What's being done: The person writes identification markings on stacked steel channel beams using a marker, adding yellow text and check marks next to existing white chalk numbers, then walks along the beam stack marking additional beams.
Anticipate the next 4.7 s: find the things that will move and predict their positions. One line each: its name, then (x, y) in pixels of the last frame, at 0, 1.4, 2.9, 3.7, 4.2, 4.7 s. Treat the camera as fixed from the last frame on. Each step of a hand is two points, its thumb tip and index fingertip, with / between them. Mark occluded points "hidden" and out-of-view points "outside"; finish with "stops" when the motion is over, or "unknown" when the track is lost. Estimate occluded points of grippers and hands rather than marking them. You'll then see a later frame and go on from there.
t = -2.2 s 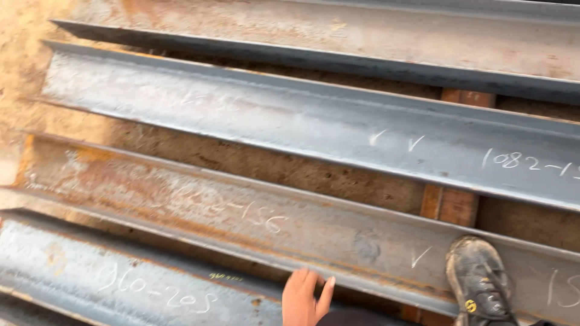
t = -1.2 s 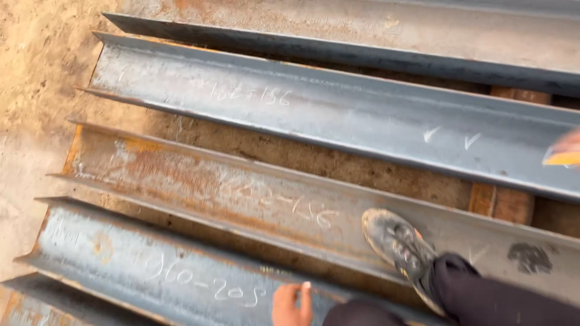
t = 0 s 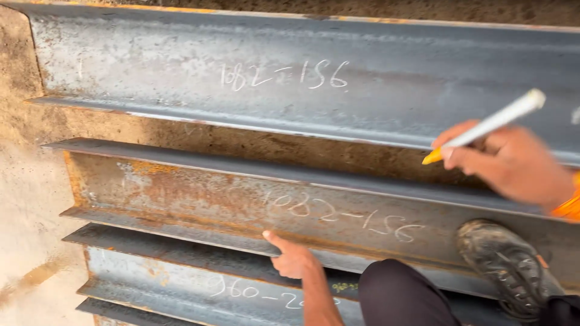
yellow paint marker: (485, 126) (369, 140) (377, 91) (372, 91) (405, 133) (377, 136)
left hand: (266, 230)/(281, 252) (259, 222)/(276, 241) (275, 210)/(254, 207) (237, 82)/(219, 63) (230, 28)/(213, 28) (252, 54)/(234, 43)
right hand: (450, 153)/(440, 148) (356, 153)/(353, 148) (369, 96)/(370, 69) (357, 94)/(367, 64) (387, 121)/(380, 110) (367, 123)/(377, 113)

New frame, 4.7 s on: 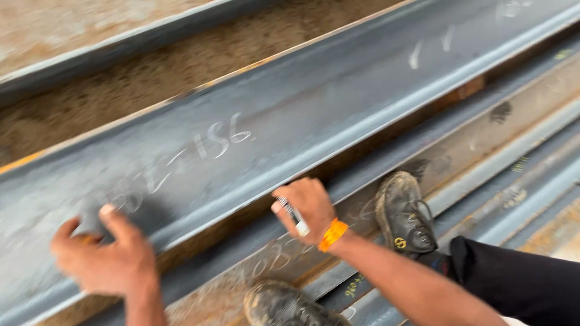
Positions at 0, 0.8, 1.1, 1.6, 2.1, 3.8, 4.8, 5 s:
yellow paint marker: (291, 213) (285, 213) (293, 191) (286, 200) (281, 195) (284, 197) (285, 195) (290, 191)
left hand: (107, 218)/(76, 226) (102, 230)/(69, 246) (81, 240)/(44, 254) (96, 230)/(63, 241) (97, 224)/(71, 234) (91, 225)/(77, 234) stops
right hand: (275, 206)/(276, 193) (272, 213)/(269, 203) (279, 209)/(277, 203) (277, 216)/(273, 214) (273, 215)/(277, 213) (276, 214)/(277, 212) (278, 211)/(280, 210) (281, 210)/(284, 208)

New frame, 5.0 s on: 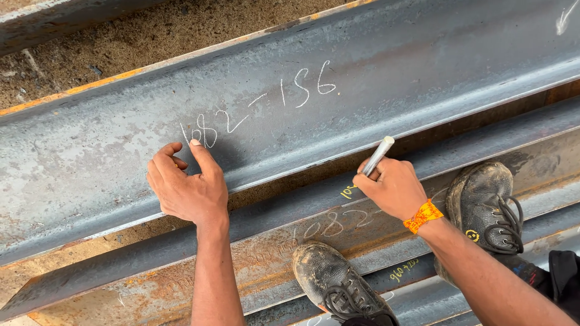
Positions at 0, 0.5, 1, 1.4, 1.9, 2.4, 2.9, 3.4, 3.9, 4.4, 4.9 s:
yellow paint marker: (373, 161) (369, 163) (376, 159) (373, 162) (377, 160) (381, 161) (383, 161) (389, 157) (394, 158) (469, 143) (489, 148)
left hand: (193, 143)/(181, 149) (192, 143)/(181, 149) (192, 143)/(181, 150) (192, 144)/(182, 151) (193, 146)/(183, 152) (193, 148)/(183, 154) (193, 150)/(184, 156) (194, 152)/(185, 158) (195, 152)/(185, 159) (198, 153)/(187, 158) (199, 156)/(191, 161)
right hand: (360, 178)/(361, 177) (357, 177)/(357, 177) (361, 174)/(363, 174) (359, 177)/(359, 178) (362, 177)/(365, 178) (365, 174)/(367, 174) (367, 175)/(369, 175) (372, 173)/(375, 171) (380, 173)/(378, 168) (443, 147)/(434, 145) (462, 156)/(450, 151)

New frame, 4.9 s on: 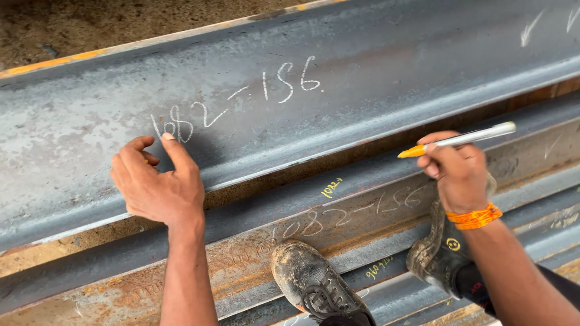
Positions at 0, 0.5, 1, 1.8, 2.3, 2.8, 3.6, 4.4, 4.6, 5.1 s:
yellow paint marker: (457, 140) (377, 151) (382, 150) (385, 151) (389, 150) (385, 152) (390, 149) (390, 152) (397, 149) (421, 151)
right hand: (432, 148)/(422, 143) (363, 165)/(361, 163) (367, 165)/(366, 164) (368, 166)/(370, 167) (371, 165)/(373, 164) (369, 165)/(371, 163) (371, 162)/(374, 161) (372, 164)/(375, 163) (377, 161)/(377, 159) (403, 160)/(393, 156)

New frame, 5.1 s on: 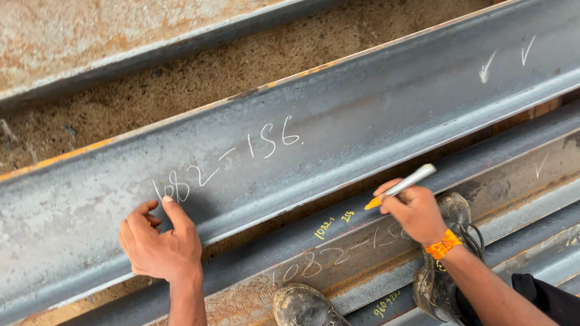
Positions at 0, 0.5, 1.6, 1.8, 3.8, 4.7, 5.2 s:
yellow paint marker: (401, 187) (373, 192) (382, 184) (374, 186) (374, 36) (389, 49) (390, 61)
right hand: (386, 197)/(377, 194) (359, 205)/(359, 203) (368, 196)/(364, 194) (363, 197)/(359, 195) (372, 37)/(368, 17) (381, 49)/(375, 36) (366, 55)/(369, 49)

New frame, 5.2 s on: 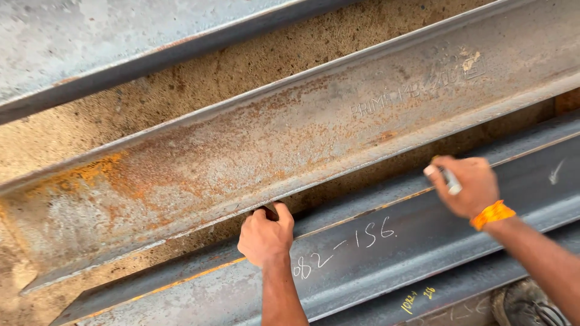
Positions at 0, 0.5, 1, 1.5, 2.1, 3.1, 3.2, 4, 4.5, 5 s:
yellow paint marker: (448, 179) (440, 190) (432, 189) (466, 184) (447, 168) (396, 164) stops
left hand: (275, 203)/(270, 220) (283, 202)/(275, 222) (284, 201)/(276, 221) (284, 201)/(276, 219) (278, 201)/(270, 218) (286, 194)/(275, 215) stops
right hand: (429, 169)/(433, 164) (417, 188)/(420, 182) (418, 192)/(418, 185) (441, 179)/(434, 171) (442, 159)/(415, 157) (387, 179)/(390, 187) (390, 178)/(391, 184) (389, 179)/(390, 182) stops

